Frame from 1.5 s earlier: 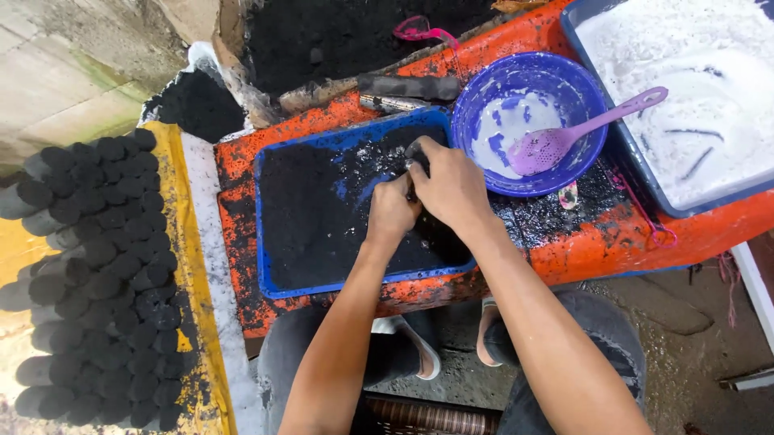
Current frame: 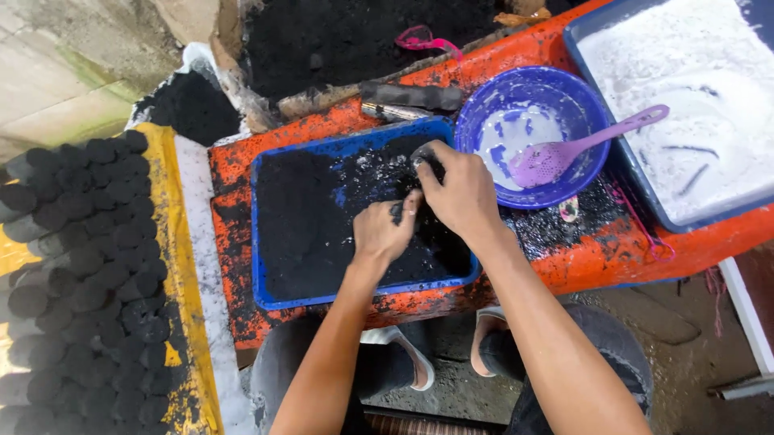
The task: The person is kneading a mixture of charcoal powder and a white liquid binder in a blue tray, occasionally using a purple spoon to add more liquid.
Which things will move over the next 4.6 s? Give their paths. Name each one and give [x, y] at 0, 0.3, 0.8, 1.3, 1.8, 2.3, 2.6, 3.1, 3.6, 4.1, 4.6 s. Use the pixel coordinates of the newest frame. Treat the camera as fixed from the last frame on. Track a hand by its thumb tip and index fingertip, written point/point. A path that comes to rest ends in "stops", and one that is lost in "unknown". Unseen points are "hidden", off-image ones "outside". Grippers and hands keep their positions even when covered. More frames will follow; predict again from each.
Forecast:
small charcoal-covered cylindrical mold: [427, 161] [434, 162] [429, 164] [426, 167] [426, 169] [426, 170] [424, 171] [423, 175] [424, 173] [423, 173] [410, 173]
left hand: [410, 197]/[402, 234] [397, 221]/[389, 219] [405, 216]/[394, 208] [407, 199]/[396, 233] [397, 196]/[388, 221] [390, 208]/[392, 210] [396, 197]/[378, 231] [382, 205]/[377, 199] [458, 248]/[423, 185] [415, 202]/[410, 209] [414, 201]/[406, 189]
right hand: [425, 167]/[420, 161] [430, 165]/[423, 158] [424, 169]/[421, 158] [422, 171]/[420, 162] [423, 174]/[421, 168] [421, 176]/[423, 164] [420, 176]/[422, 162] [417, 179]/[421, 162] [416, 178]/[425, 158] [420, 175]/[422, 169] [405, 179]/[410, 164]

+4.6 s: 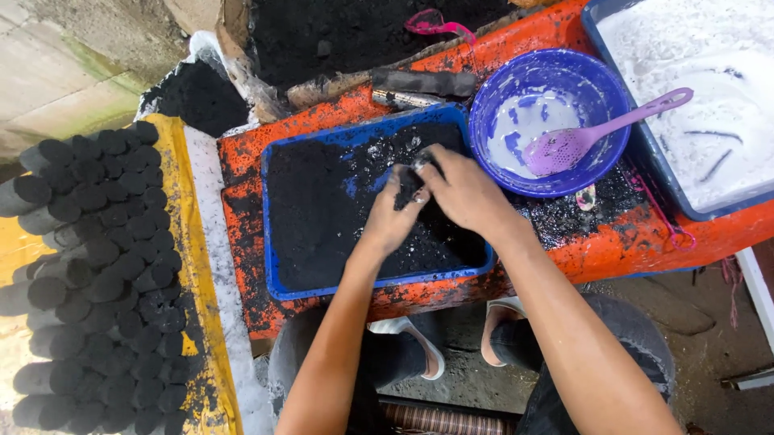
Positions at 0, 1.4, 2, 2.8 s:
small charcoal-covered cylindrical mold: [424, 163] [419, 194] [434, 167] [427, 169]
left hand: [428, 192]/[419, 180] [407, 168]/[401, 206] [457, 242]/[427, 176] [414, 203]/[376, 190]
right hand: [420, 169]/[424, 154] [410, 205]/[409, 189] [423, 174]/[423, 167] [421, 178]/[421, 178]

